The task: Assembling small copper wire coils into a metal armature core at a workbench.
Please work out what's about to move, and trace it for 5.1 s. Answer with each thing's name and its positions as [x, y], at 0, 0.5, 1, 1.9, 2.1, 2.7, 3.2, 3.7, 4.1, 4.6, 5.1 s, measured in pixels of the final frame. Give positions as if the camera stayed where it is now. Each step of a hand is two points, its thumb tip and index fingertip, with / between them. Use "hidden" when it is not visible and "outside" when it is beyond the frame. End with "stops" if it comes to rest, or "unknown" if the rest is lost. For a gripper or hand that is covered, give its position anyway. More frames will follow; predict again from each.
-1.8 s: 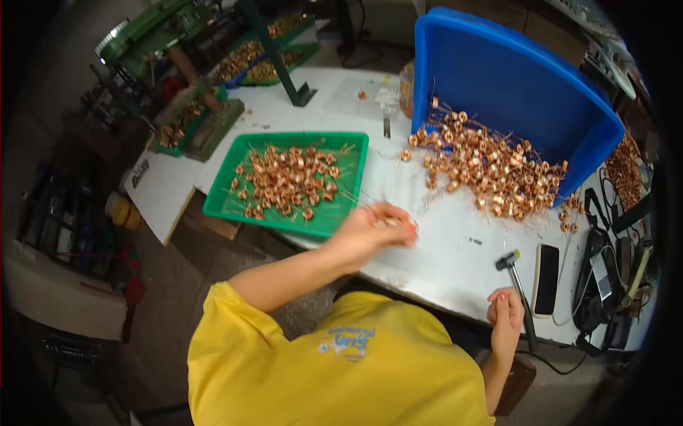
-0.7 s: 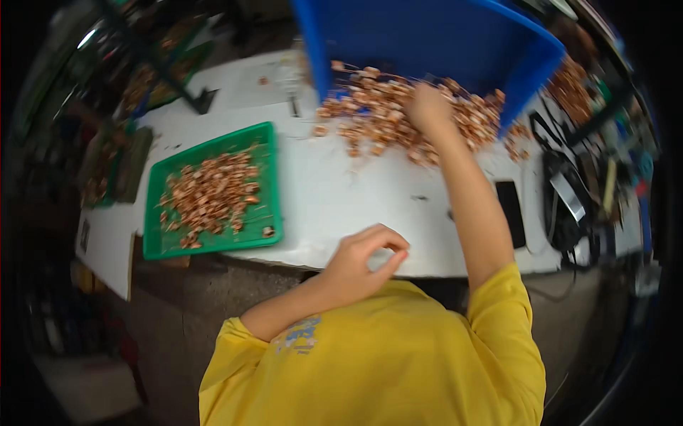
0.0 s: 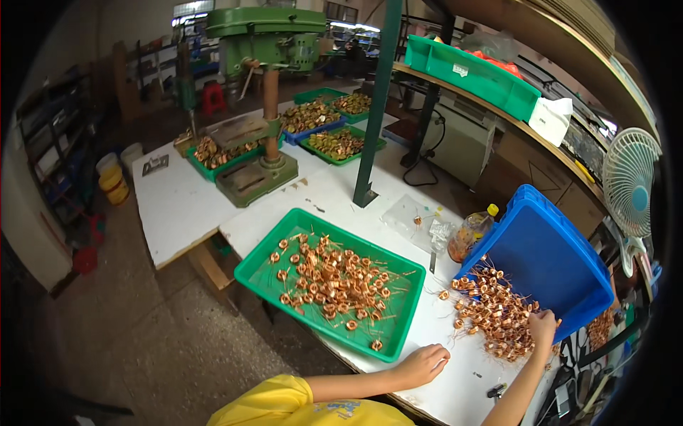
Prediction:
copper coil with white band: hidden [501, 359] [454, 370] [441, 411] [439, 423] outside outside [447, 425] outside outside hidden
left hand: [444, 362]/[447, 359] [431, 380]/[435, 377] [443, 364]/[447, 355] [440, 413]/[444, 403] [435, 421]/[441, 413] outside/[447, 421] outside/[446, 425] outside/[445, 421] outside outside outside
right hand: [535, 317]/[538, 321] [504, 364]/[507, 358] [455, 379]/[463, 369] outside/[464, 395] outside/[468, 398] outside/[474, 412] outside/[462, 402] outside/[462, 402] outside/[437, 425] outside [514, 349]/[516, 350]

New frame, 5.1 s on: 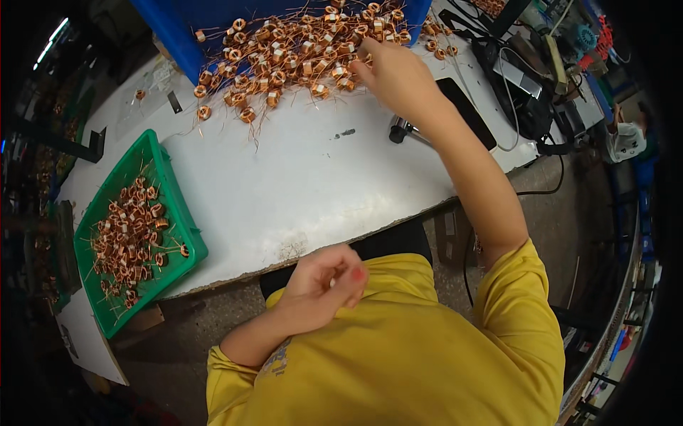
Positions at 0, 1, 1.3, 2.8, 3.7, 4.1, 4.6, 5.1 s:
copper coil with white band: hidden hidden hidden [325, 252] [331, 257] [347, 280] [309, 269] [346, 285]
copper coil with white band: hidden [355, 203] [342, 224] [367, 250] [371, 247] [379, 280] [332, 272] [361, 288]
left hand: [362, 274]/[360, 281] [331, 212]/[338, 196] [326, 229]/[332, 206] [358, 260]/[357, 237] [373, 258]/[362, 244] [382, 287]/[367, 274] [328, 282]/[320, 259] [381, 310]/[387, 296]
right hand: [356, 64]/[365, 62] [360, 224]/[363, 203] [366, 246]/[358, 192] [361, 296]/[351, 187] [373, 265]/[350, 201] [382, 251]/[362, 257] [562, 156]/[545, 165] [441, 146]/[427, 163]

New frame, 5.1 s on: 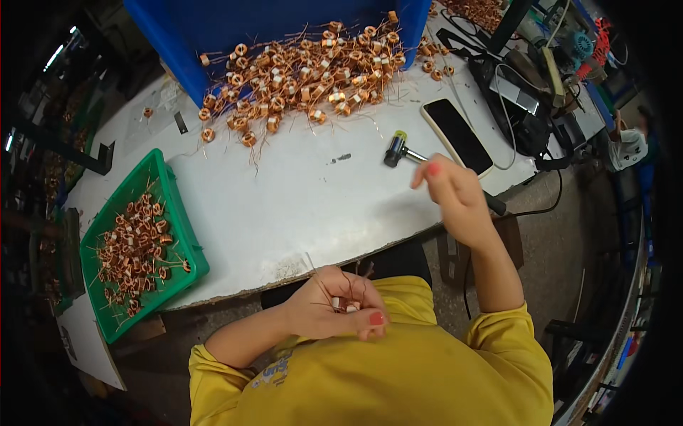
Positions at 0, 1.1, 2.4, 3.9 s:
copper coil with white band: hidden hidden [309, 218] [358, 244]
left hand: [371, 330]/[377, 316] [323, 205]/[338, 218] [299, 221]/[303, 210] [353, 252]/[358, 235]
right hand: [430, 169]/[418, 186] [375, 112]/[395, 98] [372, 222]/[375, 220] [369, 278]/[375, 193]

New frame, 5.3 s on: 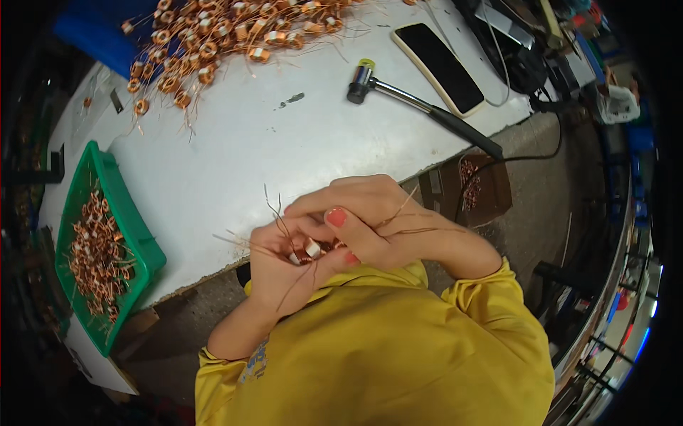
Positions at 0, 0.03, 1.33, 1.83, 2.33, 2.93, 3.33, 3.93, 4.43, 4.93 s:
copper coil with white band: hidden hidden hidden hidden hidden [239, 167] [270, 188] [298, 214] [312, 220] [324, 223]
left hand: [352, 256]/[342, 232] [352, 259]/[341, 236] [282, 179]/[284, 191] [196, 117]/[201, 147] [230, 114]/[242, 127] [212, 166]/[237, 152] [252, 195]/[262, 162] [279, 218]/[291, 192] [304, 229]/[312, 195] [316, 234]/[324, 204]
right hand: [330, 227]/[316, 221] [333, 227]/[319, 227] outside outside [288, 67]/[310, 55] [261, 178]/[278, 160] [275, 211]/[275, 182] [301, 237]/[290, 128] [326, 260]/[309, 132] [346, 280]/[314, 126]

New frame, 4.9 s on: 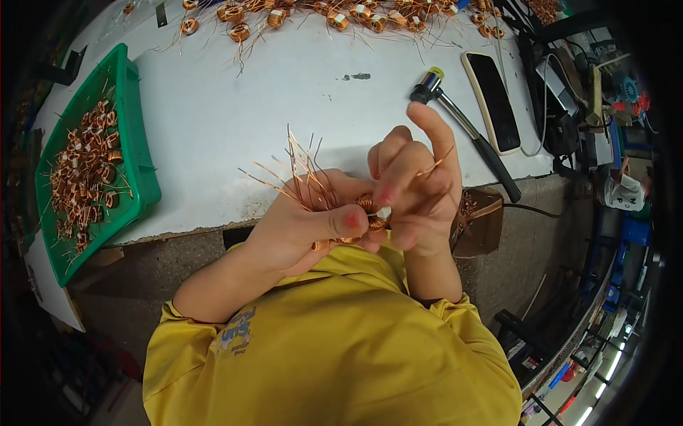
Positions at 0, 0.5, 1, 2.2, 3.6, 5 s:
copper coil with white band: [374, 211] [369, 212] [396, 277] hidden hidden hidden
left hand: [358, 220]/[371, 192] [373, 226]/[369, 199] [398, 288]/[388, 270] [303, 140]/[310, 127] [100, 85]/[93, 79] [320, 177]/[322, 160]
right hand: [382, 275]/[396, 112] [349, 219]/[349, 141] [402, 240]/[368, 245] [493, 141]/[480, 159] [448, 153]/[434, 169] outside

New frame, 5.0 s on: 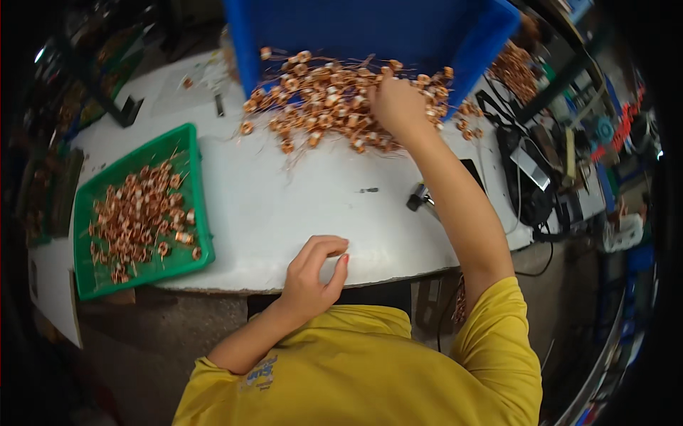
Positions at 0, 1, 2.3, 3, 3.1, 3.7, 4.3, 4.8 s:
copper coil with white band: hidden [324, 261] [361, 283] [366, 290] [366, 293] [366, 319] [335, 324] hidden
left hand: [343, 260]/[345, 248] [309, 260]/[317, 248] [355, 285]/[355, 271] [367, 289]/[362, 276] [367, 302]/[360, 289] [362, 327]/[342, 313] [358, 335]/[348, 332] [339, 272]/[325, 280]
right hand: [375, 92]/[390, 92] [356, 276]/[356, 222] [352, 314]/[368, 222] [356, 302]/[350, 242] [343, 294]/[333, 257] [408, 279]/[399, 287] [434, 112]/[437, 121] [412, 120]/[422, 120]

